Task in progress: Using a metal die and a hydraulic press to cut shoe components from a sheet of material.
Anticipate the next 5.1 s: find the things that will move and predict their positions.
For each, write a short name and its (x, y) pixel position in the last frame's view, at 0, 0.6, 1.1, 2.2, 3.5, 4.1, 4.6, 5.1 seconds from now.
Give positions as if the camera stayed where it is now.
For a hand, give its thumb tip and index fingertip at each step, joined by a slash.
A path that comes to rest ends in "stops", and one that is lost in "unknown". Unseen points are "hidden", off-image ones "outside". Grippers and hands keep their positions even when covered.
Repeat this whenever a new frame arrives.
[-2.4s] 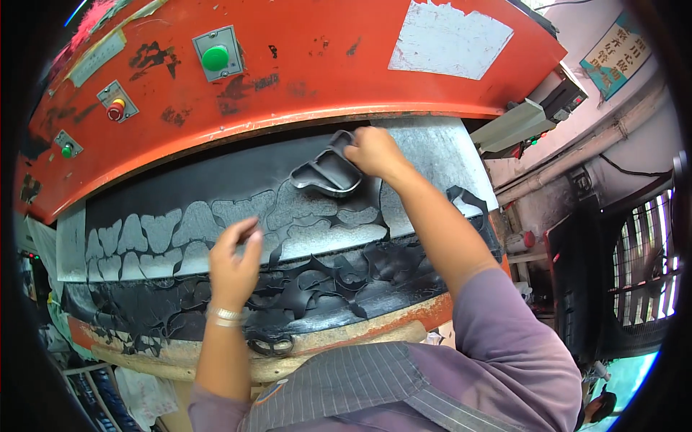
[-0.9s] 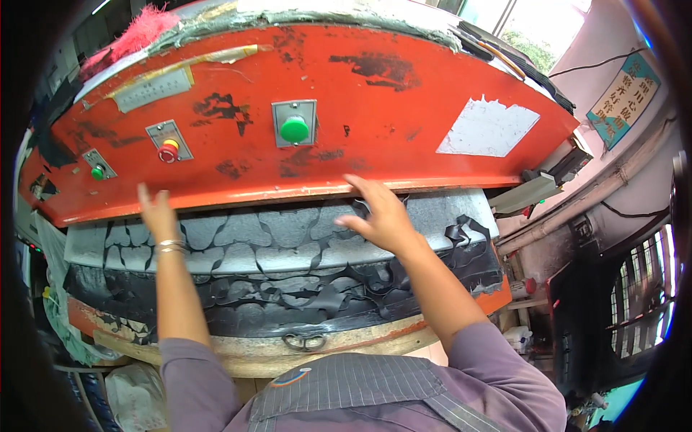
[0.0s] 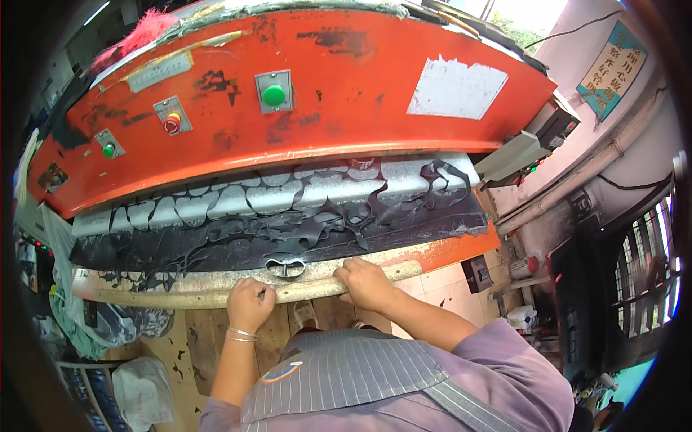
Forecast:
large metal cutting die: (364, 165) (358, 166) (384, 209) (218, 283) (181, 265) stops
black sheet of material: (259, 200) (259, 200) (259, 200) (259, 200) (259, 200) (249, 180) (257, 167) (260, 178)
sliding press table with white board and wooden handle: (276, 219) (261, 242) stops
stack of black cut pieces: hidden hidden (388, 211) (282, 380) hidden hidden hidden hidden
left hand: (271, 291)/(267, 294) (323, 260)/(322, 254) (368, 207)/(361, 193) (262, 381)/(258, 384) (233, 345)/(236, 350) (144, 202)/(139, 202) (136, 181)/(130, 187) (129, 206)/(124, 212)
right hand: (345, 299)/(343, 280) (361, 197)/(357, 157) (401, 221)/(385, 200) (242, 264)/(227, 245) (420, 122)/(432, 118) (438, 188)/(448, 173) (410, 172)/(413, 169) (425, 203)/(422, 189)

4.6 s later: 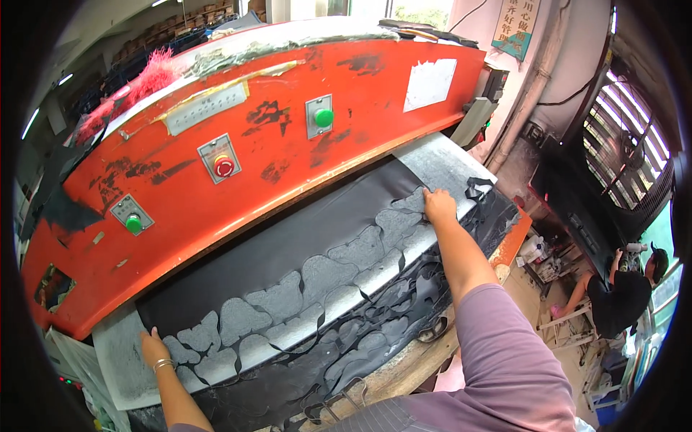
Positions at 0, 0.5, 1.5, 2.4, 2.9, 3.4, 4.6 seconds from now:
large metal cutting die: (333, 407) (333, 407) (333, 407) (346, 422) (223, 337) (218, 347) hidden
black sheet of material: (297, 265) (315, 276) (310, 314) (278, 335) stops
left hand: (152, 327)/(146, 335) (158, 357)/(155, 364) outside/(238, 417) (230, 362)/(220, 350) (229, 361)/(199, 349) (226, 370)/(197, 356) (289, 394)/(286, 397)
right hand: (428, 199)/(428, 195) (454, 220)/(445, 209) (483, 214)/(491, 209) (374, 369)/(366, 370) (256, 311)/(264, 306) (265, 338)/(245, 312) (482, 129)/(495, 111)

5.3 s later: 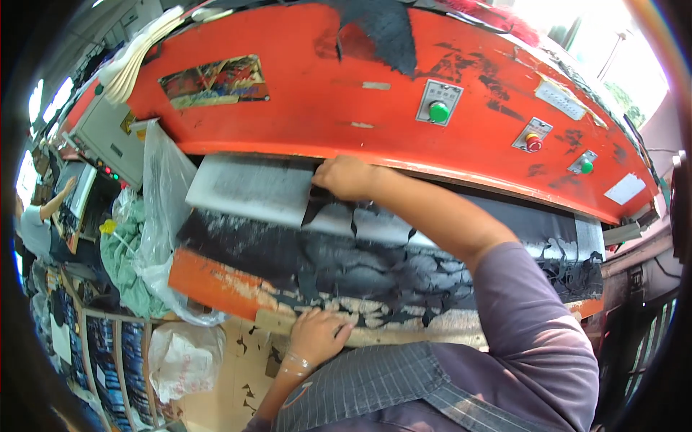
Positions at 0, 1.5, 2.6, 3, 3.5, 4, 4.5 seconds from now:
large metal cutting die: (323, 191) (368, 194) (367, 201) (366, 204) (414, 195) (414, 206) (398, 199)
sliding press table with white board and wooden handle: (400, 248) (406, 251) (409, 233) (403, 255) stops
left hand: (349, 327)/(342, 325) (338, 205)/(327, 176) (373, 318)/(368, 318) (359, 314)/(358, 308) (372, 225)/(365, 193) (370, 235)/(367, 197) (356, 209)/(351, 178)
right hand: (330, 187)/(323, 185) (388, 216)/(404, 184) (413, 337)/(411, 319) (346, 197)/(335, 198) (437, 186)/(438, 187) (431, 236)/(439, 205) (474, 193)/(494, 168)

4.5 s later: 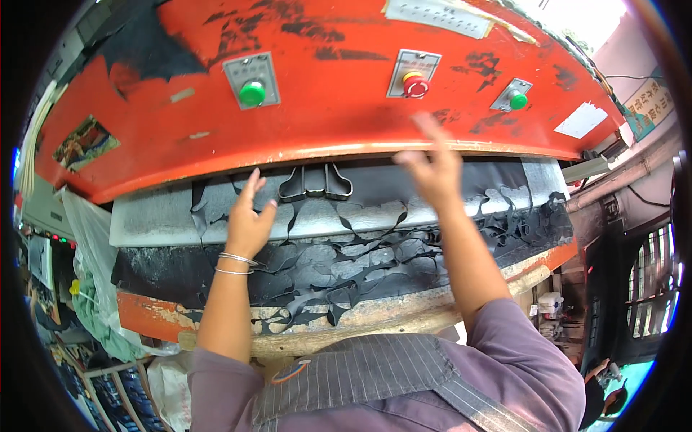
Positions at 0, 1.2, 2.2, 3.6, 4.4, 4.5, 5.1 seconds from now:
large metal cutting die: (315, 183) (315, 183) (377, 180) hidden (349, 178) (350, 156) (399, 174)
sliding press table with white board and wooden handle: (346, 238) (351, 229) (351, 245) (374, 219) (368, 235) stops
left hand: (271, 203)/(257, 170) (310, 327)/(307, 325) (340, 200)/(324, 165) (353, 312)/(349, 310) (316, 269)/(315, 262) (316, 241)/(315, 233) (368, 207)/(352, 171)
right hand: (398, 155)/(418, 121) (328, 301)/(332, 293) (386, 210)/(397, 168) (369, 325)/(363, 310) (321, 170)/(318, 163) (359, 132)/(361, 124) (421, 183)/(422, 168)

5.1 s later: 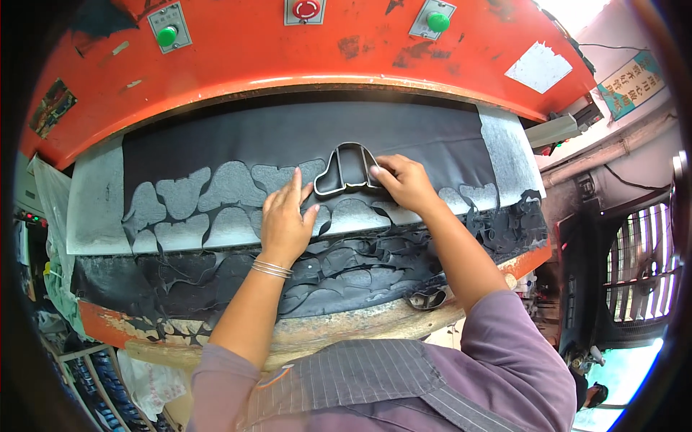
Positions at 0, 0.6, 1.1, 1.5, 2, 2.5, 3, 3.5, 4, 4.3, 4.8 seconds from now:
large metal cutting die: (349, 171) (348, 180) (354, 189) (354, 189) (354, 189) (354, 162) (387, 171) (378, 175) (388, 173) (420, 184) (420, 184)
sliding press table with white board and wooden handle: (314, 240) (314, 240) (314, 240) (257, 248) (304, 235) (328, 239) (328, 239) (328, 239) (328, 239) (328, 239) (331, 214)
left hand: (315, 209)/(295, 170) (311, 211)/(296, 177) (134, 124)/(137, 139) (325, 332)/(320, 328) (339, 325)/(327, 324) (310, 261)/(305, 258) (348, 199)/(338, 172) (337, 206)/(314, 164) (335, 189)/(315, 154) (132, 138)/(140, 139) (354, 295)/(344, 295)
right hand: (375, 179)/(378, 163) (375, 208)/(377, 172) (461, 91)/(470, 88) (366, 341)/(354, 311) (367, 336)/(357, 316) (342, 181)/(325, 162) (393, 142)/(404, 145) (383, 209)/(391, 174) (394, 200)/(407, 156) (448, 115)/(470, 92) (416, 301)/(417, 272)

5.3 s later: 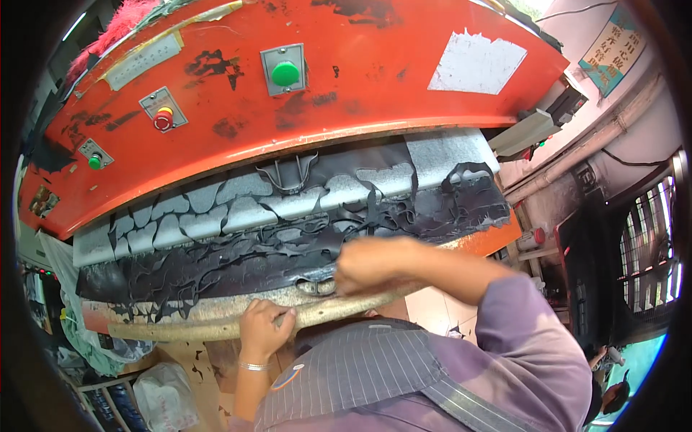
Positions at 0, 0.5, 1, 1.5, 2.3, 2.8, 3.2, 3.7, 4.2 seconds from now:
large metal cutting die: (288, 174) (296, 179) (353, 167) (447, 180) (392, 176) (372, 180) (369, 185) (369, 178) (344, 181)
sliding press table with white board and wooden handle: (287, 227) (301, 221) stops
left hand: (289, 313)/(286, 312) (257, 232)/(258, 232) (314, 208)/(303, 179) (310, 237)/(323, 228) (319, 234)/(317, 219) (344, 229)/(336, 204) (340, 230)/(334, 205) (331, 216)/(323, 195) (122, 195)/(108, 184)
right hand: (341, 278)/(345, 269) (256, 192)/(257, 186) (374, 166)/(379, 165) (470, 188)/(472, 191) (421, 198)/(432, 190) (400, 198)/(394, 168) (398, 202)/(389, 170) (396, 194)/(391, 159) (328, 125)/(343, 100)

